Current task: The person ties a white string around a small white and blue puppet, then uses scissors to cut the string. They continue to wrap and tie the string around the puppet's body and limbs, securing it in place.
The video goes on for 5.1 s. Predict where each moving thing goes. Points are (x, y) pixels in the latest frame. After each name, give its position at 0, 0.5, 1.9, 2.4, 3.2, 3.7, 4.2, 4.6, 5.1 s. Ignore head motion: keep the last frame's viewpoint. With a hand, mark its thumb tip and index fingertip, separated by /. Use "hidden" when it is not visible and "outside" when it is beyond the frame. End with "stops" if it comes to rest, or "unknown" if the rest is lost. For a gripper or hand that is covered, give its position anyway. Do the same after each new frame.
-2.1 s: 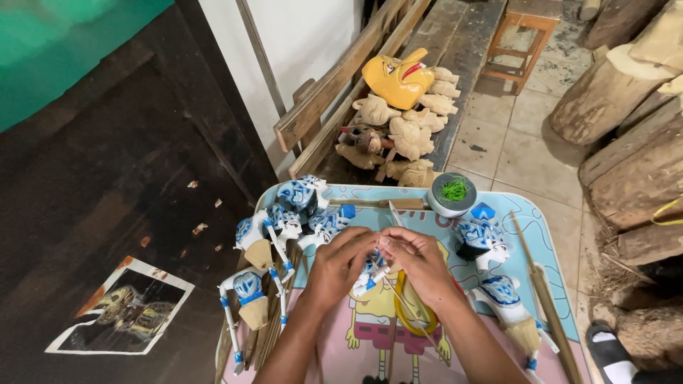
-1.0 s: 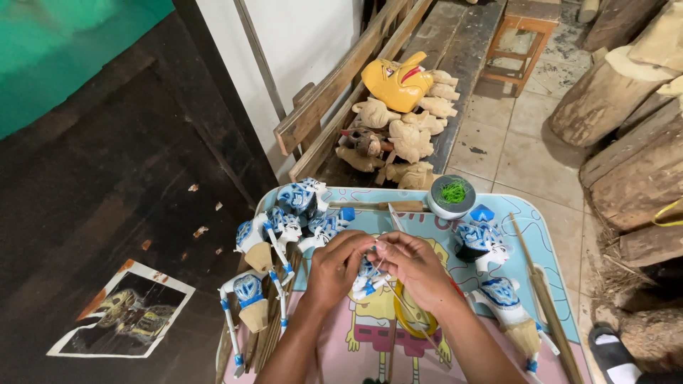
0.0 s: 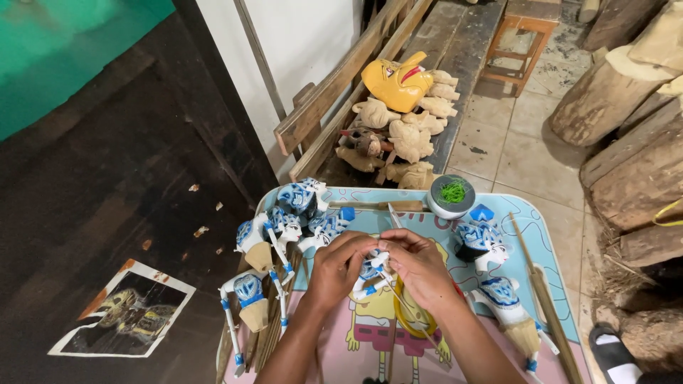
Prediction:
white string: (381, 261) (383, 261) (379, 253) (379, 252) (380, 239) (379, 238) (377, 237) (377, 237) (378, 244)
left hand: (366, 245)/(378, 244) (365, 243)/(376, 243) (379, 257)/(380, 238) (371, 246)/(380, 239) (370, 241)/(378, 239) (372, 242)/(378, 238) (370, 240)/(375, 242) (372, 241)/(378, 245) (377, 266)/(369, 267)
right hand: (380, 249)/(378, 235) (380, 249)/(376, 235) (378, 251)/(381, 236) (379, 247)/(384, 235) (382, 240)/(387, 236) (383, 241)/(388, 236) (384, 244)/(383, 237) (378, 248)/(378, 239) (390, 238)/(387, 231)

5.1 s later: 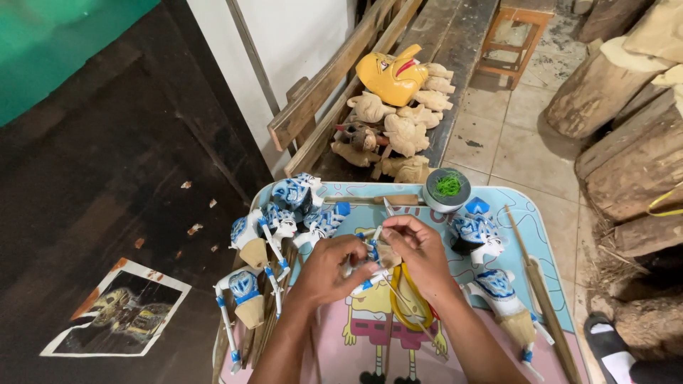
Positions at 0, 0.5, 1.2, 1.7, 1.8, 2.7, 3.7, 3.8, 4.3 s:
white string: (374, 239) (369, 253) (367, 245) (359, 235) (353, 232) (364, 235) (385, 273) (388, 274) (381, 270)
left hand: (373, 261)/(365, 262) (361, 264)/(357, 261) (365, 248)/(371, 241) (341, 227)/(348, 221) (329, 222)/(335, 215) (362, 239)/(362, 227) (383, 255)/(382, 250) (381, 251)/(381, 248) (375, 247)/(378, 245)
right hand: (386, 233)/(383, 226) (402, 230)/(393, 220) (375, 250)/(370, 242) (375, 249)/(373, 254) (373, 249)/(374, 254) (377, 259)/(369, 221) (390, 257)/(392, 258) (400, 253)/(400, 257) (382, 260)/(371, 231)

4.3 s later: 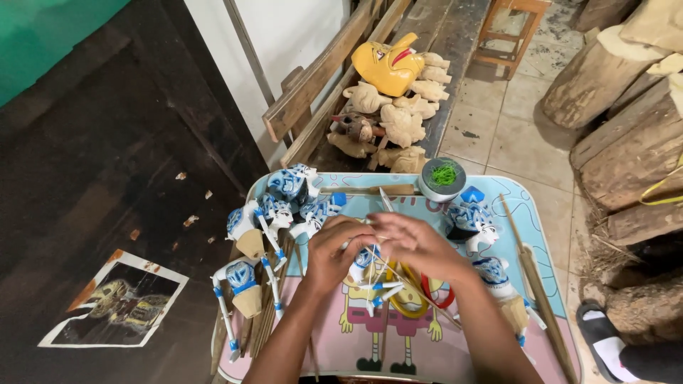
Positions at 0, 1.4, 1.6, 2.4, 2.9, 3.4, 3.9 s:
white string: (377, 259) (369, 270) (379, 273) (373, 275) (371, 274) (382, 268) (382, 266)
left hand: (371, 236)/(374, 235) (368, 236)/(372, 233) (369, 242)/(370, 234) (354, 231)/(368, 227) (364, 236)/(374, 236) (367, 234)/(375, 229) (361, 232)/(374, 230)
right hand: (377, 249)/(366, 221) (373, 246)/(368, 229) (375, 243)/(371, 240) (372, 244)/(363, 247) (371, 244)/(366, 235) (381, 232)/(373, 232) (387, 232)/(379, 232)

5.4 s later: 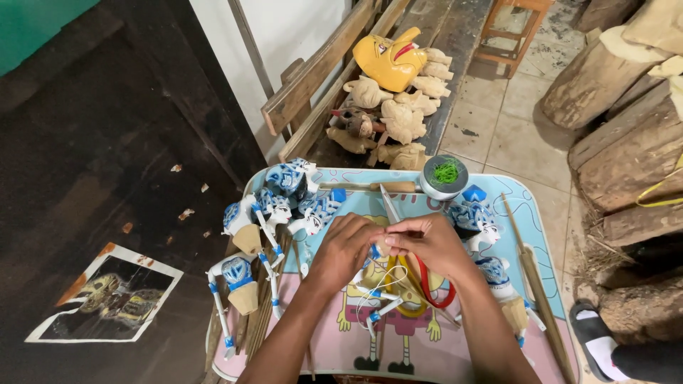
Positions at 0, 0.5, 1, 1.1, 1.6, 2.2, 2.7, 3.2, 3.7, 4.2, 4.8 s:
white and blue puppet with jointed arms: (372, 254) (368, 250) (364, 249) (364, 249) (365, 249) (362, 247) (364, 253) (356, 252) stops
white string: (388, 277) (382, 277) (383, 274) (384, 274) (379, 278) (377, 274) (377, 252) (360, 227) (376, 276) (371, 281) (361, 232)
thin wooden stick: (383, 330) (383, 330) (383, 330) (383, 330) (383, 330) hidden hidden hidden (396, 203) (348, 197) (313, 200)
left hand: (378, 236)/(383, 234) (383, 250)/(382, 222) (380, 245)/(379, 231) (379, 245)/(379, 231) (378, 243)/(377, 227) (376, 238)/(375, 223) (367, 222)/(371, 223) (350, 208)/(357, 211) (385, 244)/(384, 234) (366, 221)/(365, 217) (353, 214)/(350, 217)
right hand: (385, 241)/(380, 231) (387, 225)/(383, 224) (402, 226)/(403, 228) (400, 227)/(403, 229) (392, 243)/(392, 249) (391, 228)/(392, 227) (376, 228)/(380, 223) (370, 245)/(367, 243) (396, 211)/(398, 211) (381, 228)/(382, 224) (378, 231)/(378, 233)

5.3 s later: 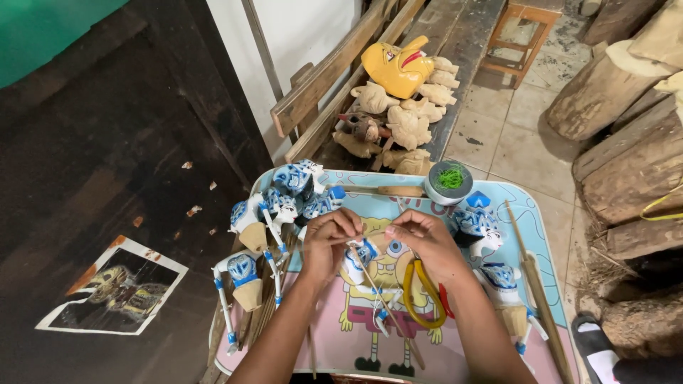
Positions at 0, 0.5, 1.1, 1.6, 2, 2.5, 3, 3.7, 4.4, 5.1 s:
white and blue puppet with jointed arms: (362, 256) (361, 271) (366, 276) stops
white string: (374, 234) (382, 236) (398, 275) (395, 283) (393, 285) (388, 286) (388, 287) (389, 292) (384, 294) (382, 296)
thin wooden stick: (334, 241) (330, 272) (345, 263) stops
left hand: (344, 233)/(350, 236) (378, 245)/(379, 232) (371, 235)/(378, 220) (367, 230)/(375, 222) (366, 219)/(372, 223) (376, 228)/(378, 229) (374, 229)/(375, 218) (375, 231)/(380, 226) stops
right hand: (384, 230)/(387, 229) (380, 228)/(383, 226) (397, 212)/(403, 206) (384, 222)/(384, 219) (384, 224)/(382, 218) (383, 228)/(380, 219) (385, 232)/(379, 223) (379, 241)/(373, 237) (380, 242)/(375, 239) (380, 234)/(374, 233)

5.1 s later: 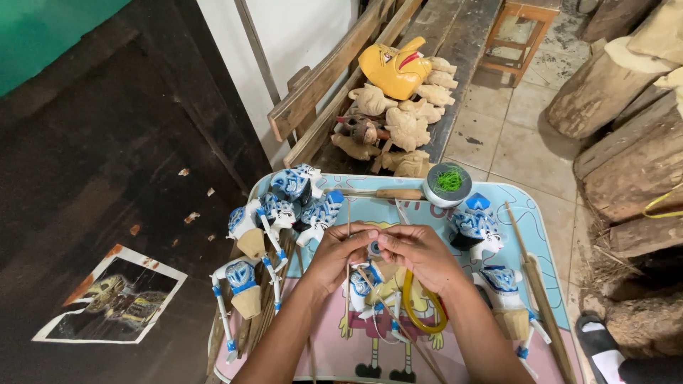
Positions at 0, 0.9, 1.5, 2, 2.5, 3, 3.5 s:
thin wooden stick: (348, 267) (357, 245) (356, 261) (355, 267) stops
right hand: (379, 238)/(373, 237) (387, 225)/(383, 225) (392, 223)/(386, 221) (392, 224)/(387, 223) (393, 225)/(391, 225) stops

